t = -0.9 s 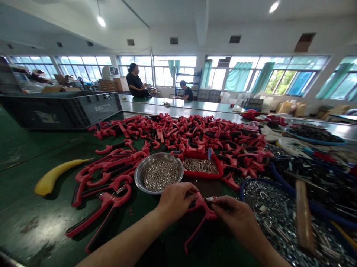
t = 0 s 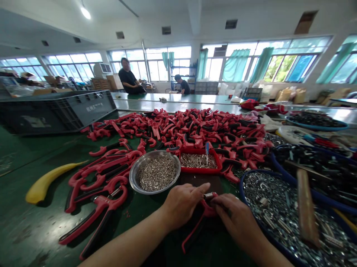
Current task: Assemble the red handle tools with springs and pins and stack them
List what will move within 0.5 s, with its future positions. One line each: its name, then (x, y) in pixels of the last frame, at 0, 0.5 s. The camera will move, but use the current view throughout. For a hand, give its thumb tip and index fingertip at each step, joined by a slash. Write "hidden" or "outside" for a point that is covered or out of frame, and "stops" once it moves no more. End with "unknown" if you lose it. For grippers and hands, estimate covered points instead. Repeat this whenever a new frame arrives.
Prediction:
left hand: (199, 198)/(209, 184) (196, 206)/(207, 190)

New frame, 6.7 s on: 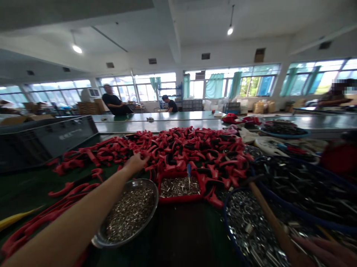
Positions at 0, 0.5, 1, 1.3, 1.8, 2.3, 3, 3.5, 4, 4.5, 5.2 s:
red and black clamp handle: (145, 156) (197, 240) (224, 229) (240, 229) (238, 220) (217, 250) outside outside outside outside outside
steel coil spring: hidden hidden hidden (291, 238) (305, 258) (262, 263) (242, 263) outside outside (198, 254) (197, 251)
left hand: (155, 157)/(151, 160) (216, 246)/outside (237, 238)/(229, 241) (234, 232)/(237, 233) (247, 230)/(242, 228) (254, 266)/(244, 252) outside/(231, 260) outside outside outside (205, 256)/outside

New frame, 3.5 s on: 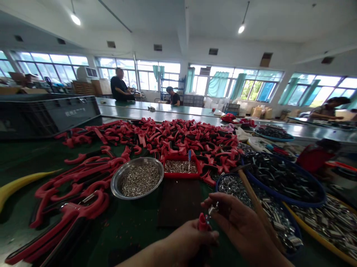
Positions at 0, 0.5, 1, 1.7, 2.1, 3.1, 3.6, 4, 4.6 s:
red and black clamp handle: (202, 226) (201, 227) (195, 219) (198, 221) (192, 217) (189, 212) (189, 208) (184, 207) (185, 203)
steel coil spring: (213, 210) (205, 211) (196, 205) (195, 205) (189, 204) (192, 201) (192, 198) (190, 192) (189, 187)
black and silver metal rod: hidden hidden hidden hidden hidden hidden (206, 204) (190, 207) (196, 206)
left hand: (223, 235)/(215, 234) (222, 241)/(214, 235) (203, 219)/(204, 217) (201, 207)/(203, 216) (203, 209)/(202, 217) (195, 199)/(196, 212) (192, 197)/(197, 209) (187, 205)/(194, 214) (193, 203)/(193, 207)
right hand: (215, 213)/(210, 196) (205, 213)/(200, 205) (242, 191)/(237, 191) (208, 209)/(200, 215) (206, 220)/(196, 214) (262, 179)/(260, 174) (214, 207)/(208, 204) (194, 223)/(189, 211) (199, 218)/(202, 206)

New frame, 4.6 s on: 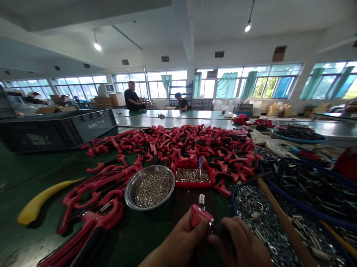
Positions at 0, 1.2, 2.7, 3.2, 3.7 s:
steel coil spring: (202, 200) (190, 199) (215, 224) stops
wooden-handled hammer: (281, 217) (281, 217) (281, 217) (278, 209) (276, 204)
black and silver metal rod: (211, 223) (205, 214) (203, 229) stops
left hand: (207, 220)/(208, 223) (202, 208)/(203, 211) (197, 189)/(195, 181) (189, 176)/(188, 172) (196, 183)/(197, 183)
right hand: (215, 239)/(218, 224) (212, 210)/(209, 224) (257, 211)/(260, 211) unknown

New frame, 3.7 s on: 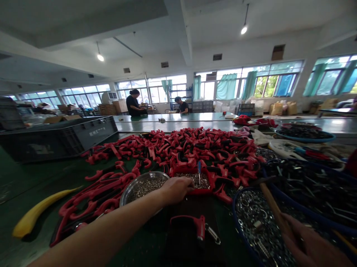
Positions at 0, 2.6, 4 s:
steel coil spring: (213, 234) (212, 226) (209, 216)
wooden-handled hammer: (277, 214) (281, 221) (284, 237)
black and silver metal rod: (200, 240) (206, 236) (209, 244)
left hand: (193, 190)/(195, 189) (215, 255)/(195, 219) (199, 239)/(197, 222)
right hand: (286, 229)/(281, 215) (287, 246)/(280, 223) unknown

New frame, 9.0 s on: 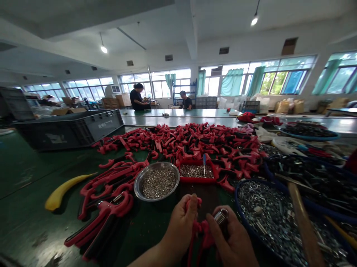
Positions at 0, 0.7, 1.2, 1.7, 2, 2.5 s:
red and black clamp handle: (207, 235) (209, 247) (210, 247) (209, 253) (213, 248) (208, 226)
red and black clamp handle: (194, 219) (199, 223) (200, 231) (202, 236) (200, 227) (198, 215)
steel coil spring: (220, 217) (219, 227) (214, 234) (213, 238) (216, 250) (214, 208)
left hand: (195, 193)/(200, 205) (203, 205)/(204, 215) (206, 218)/(207, 235) (204, 219)/(205, 238) (206, 230)/(207, 251) (212, 221)/(198, 190)
right hand: (208, 216)/(211, 220) (210, 227)/(212, 229) (207, 239)/(204, 235) (209, 247)/(200, 237) (212, 264)/(203, 243) (204, 206)/(197, 204)

